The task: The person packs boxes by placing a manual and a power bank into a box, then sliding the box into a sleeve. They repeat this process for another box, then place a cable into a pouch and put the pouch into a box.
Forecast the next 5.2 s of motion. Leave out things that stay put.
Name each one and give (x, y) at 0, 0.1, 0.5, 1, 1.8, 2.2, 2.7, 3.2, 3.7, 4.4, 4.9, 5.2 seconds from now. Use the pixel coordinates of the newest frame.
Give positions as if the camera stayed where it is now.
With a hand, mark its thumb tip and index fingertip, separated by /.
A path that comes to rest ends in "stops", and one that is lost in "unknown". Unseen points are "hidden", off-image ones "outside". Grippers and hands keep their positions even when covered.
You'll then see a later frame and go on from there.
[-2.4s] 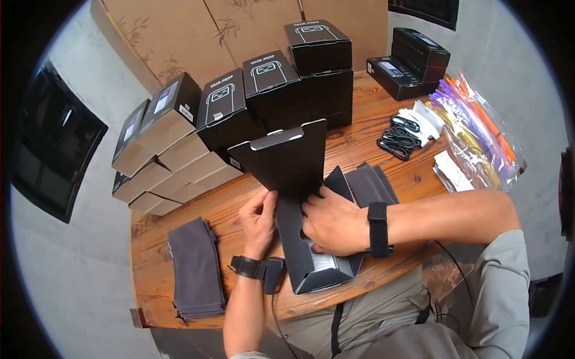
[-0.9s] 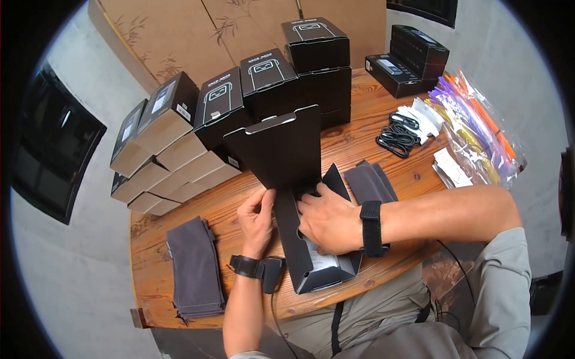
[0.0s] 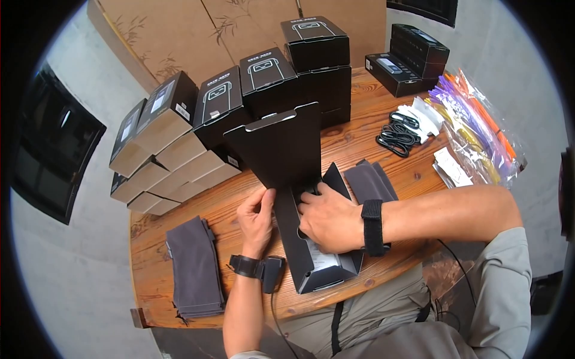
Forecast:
white folded paper manual: (321, 256) (321, 256) (321, 256) (321, 256) (322, 253) (322, 251) (323, 250) (324, 246) (320, 225) (382, 185) (428, 121) (432, 169)
left hand: (272, 191)/(274, 184) (272, 191)/(274, 184) (272, 191)/(275, 185) (272, 191)/(275, 185) (272, 192)/(275, 186) (273, 192)/(276, 187) (274, 192)/(277, 186) (274, 192)/(277, 186) (273, 191)/(276, 187) (272, 192)/(276, 188) (271, 191)/(276, 196) (271, 191)/(276, 193)
right hand: (320, 239)/(316, 225) (320, 238)/(317, 225) (317, 235)/(316, 225) (320, 232)/(317, 224) (319, 232)/(318, 227) (320, 229)/(313, 221) (321, 228)/(319, 224) (320, 226)/(321, 223) (344, 222)/(346, 214) (439, 158)/(434, 149) (480, 110)/(470, 102) (454, 166)/(452, 167)

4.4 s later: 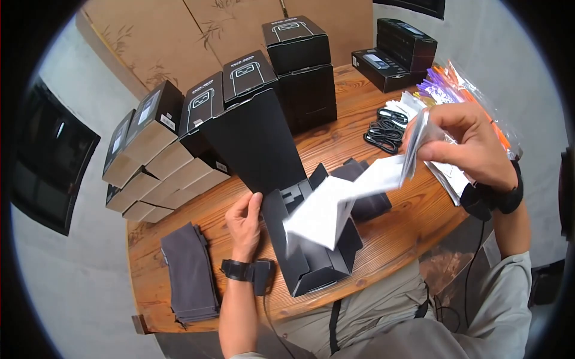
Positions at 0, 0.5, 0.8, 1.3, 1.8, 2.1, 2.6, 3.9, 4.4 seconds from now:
white folded paper manual: (361, 187) (411, 117) (423, 166) (410, 187) (410, 193) (414, 186) (420, 184) (447, 159) (447, 165)
right hand: (421, 156)/(416, 146) (466, 101)/(455, 94) (442, 162)/(440, 163) (419, 194)/(418, 180) (414, 205)/(414, 177) (421, 194)/(421, 178) (426, 198)/(425, 182) (440, 179)/(446, 141) (437, 177)/(427, 149)

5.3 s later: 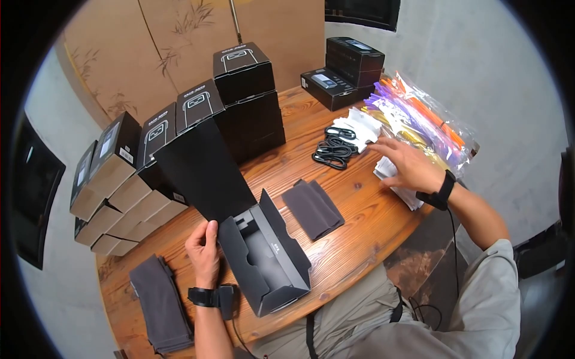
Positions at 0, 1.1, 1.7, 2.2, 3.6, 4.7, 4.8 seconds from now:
black cardboard box with robot drawing: (262, 255) (246, 261) (250, 242) stops
left hand: (213, 222)/(219, 226) (212, 225)/(211, 218) (206, 225)/(205, 220) (206, 226)/(202, 216) (209, 226)/(214, 212) (217, 228)/(211, 209) (217, 229)/(210, 208)
right hand: (385, 182)/(376, 153) (291, 283)/(271, 236) (294, 244)/(272, 217) (279, 260)/(261, 230) (285, 271)/(253, 245) (287, 277)/(269, 270) (288, 279)/(269, 271)

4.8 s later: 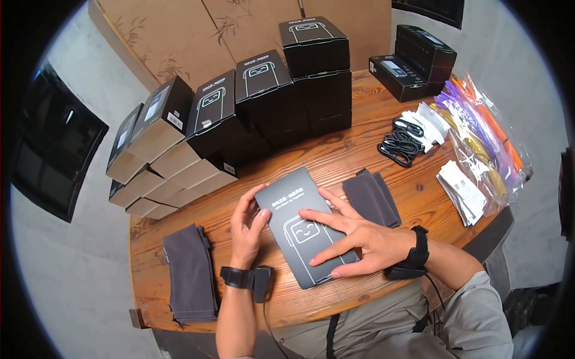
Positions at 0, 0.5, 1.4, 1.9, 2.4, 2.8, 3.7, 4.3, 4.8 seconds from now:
black cardboard box with robot drawing: (305, 229) (296, 224) (250, 135) (241, 81) (248, 70) (248, 70) (253, 68) (260, 61) (264, 63)
left hand: (269, 210)/(264, 186) (256, 205)/(249, 188) (244, 202)/(254, 193) (249, 202)/(258, 195) (252, 202)/(261, 196) (254, 201)/(262, 197) (257, 202)/(265, 198) stops
right hand: (336, 278)/(319, 266) (332, 266)/(311, 225) (336, 141)/(311, 149) (268, 88)/(269, 91) (274, 84)/(263, 111) (279, 77)/(273, 103) (263, 53)/(274, 67) (260, 68)/(271, 96) (375, 211)/(384, 173)

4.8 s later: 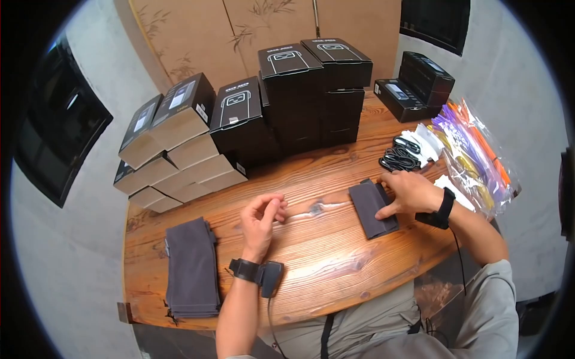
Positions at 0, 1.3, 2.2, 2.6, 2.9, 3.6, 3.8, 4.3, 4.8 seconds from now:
gray fabric pouch: (374, 209) (332, 190) (317, 188) (312, 189) (306, 191) (316, 202) (321, 200) (314, 202) (319, 208)
left hand: (276, 199)/(283, 198) (277, 198)/(281, 183) (291, 198)/(259, 173) (275, 193)/(265, 179) (265, 190)/(269, 182) (282, 193)/(288, 189) (286, 194)/(291, 191) (293, 196)/(295, 192) (299, 203)/(293, 186)
right hand: (378, 214)/(386, 182) (357, 168)/(349, 163) (353, 171)/(350, 164) (356, 168)/(351, 162) (351, 173)/(342, 169) (343, 195)/(336, 185) (344, 192)/(337, 182) (340, 192)/(330, 193) (343, 198)/(331, 193)

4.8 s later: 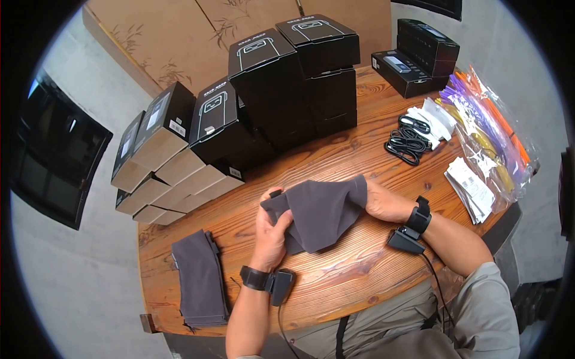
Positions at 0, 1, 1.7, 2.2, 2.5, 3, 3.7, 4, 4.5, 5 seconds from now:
gray fabric pouch: (316, 213) (325, 219) (327, 222) (327, 222) (327, 225) (328, 222) (327, 226) (323, 214) (319, 208) (319, 200)
left hand: (293, 209)/(286, 189) (301, 214)/(297, 198) (302, 216)/(303, 201) (310, 218)/(303, 204) (310, 220)/(304, 209) (302, 212)/(301, 208) (300, 212)/(299, 205) (314, 222)/(303, 200) (308, 215)/(297, 194) (313, 222)/(305, 201)
right hand: (341, 201)/(329, 192) (338, 213)/(331, 198) (337, 212)/(330, 200) (338, 212)/(331, 198) (339, 219)/(330, 202) (338, 207)/(329, 190) (338, 223)/(333, 203) (338, 217)/(335, 205) (337, 213)/(331, 195) (336, 213)/(326, 195)

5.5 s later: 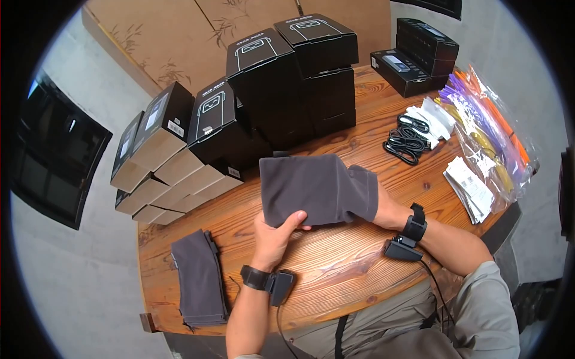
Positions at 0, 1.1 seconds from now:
gray fabric pouch: (315, 190) (271, 204)
left hand: (302, 211)/(298, 200) (233, 212)/(247, 198)
right hand: (336, 198)/(329, 173) (351, 170)/(349, 167)

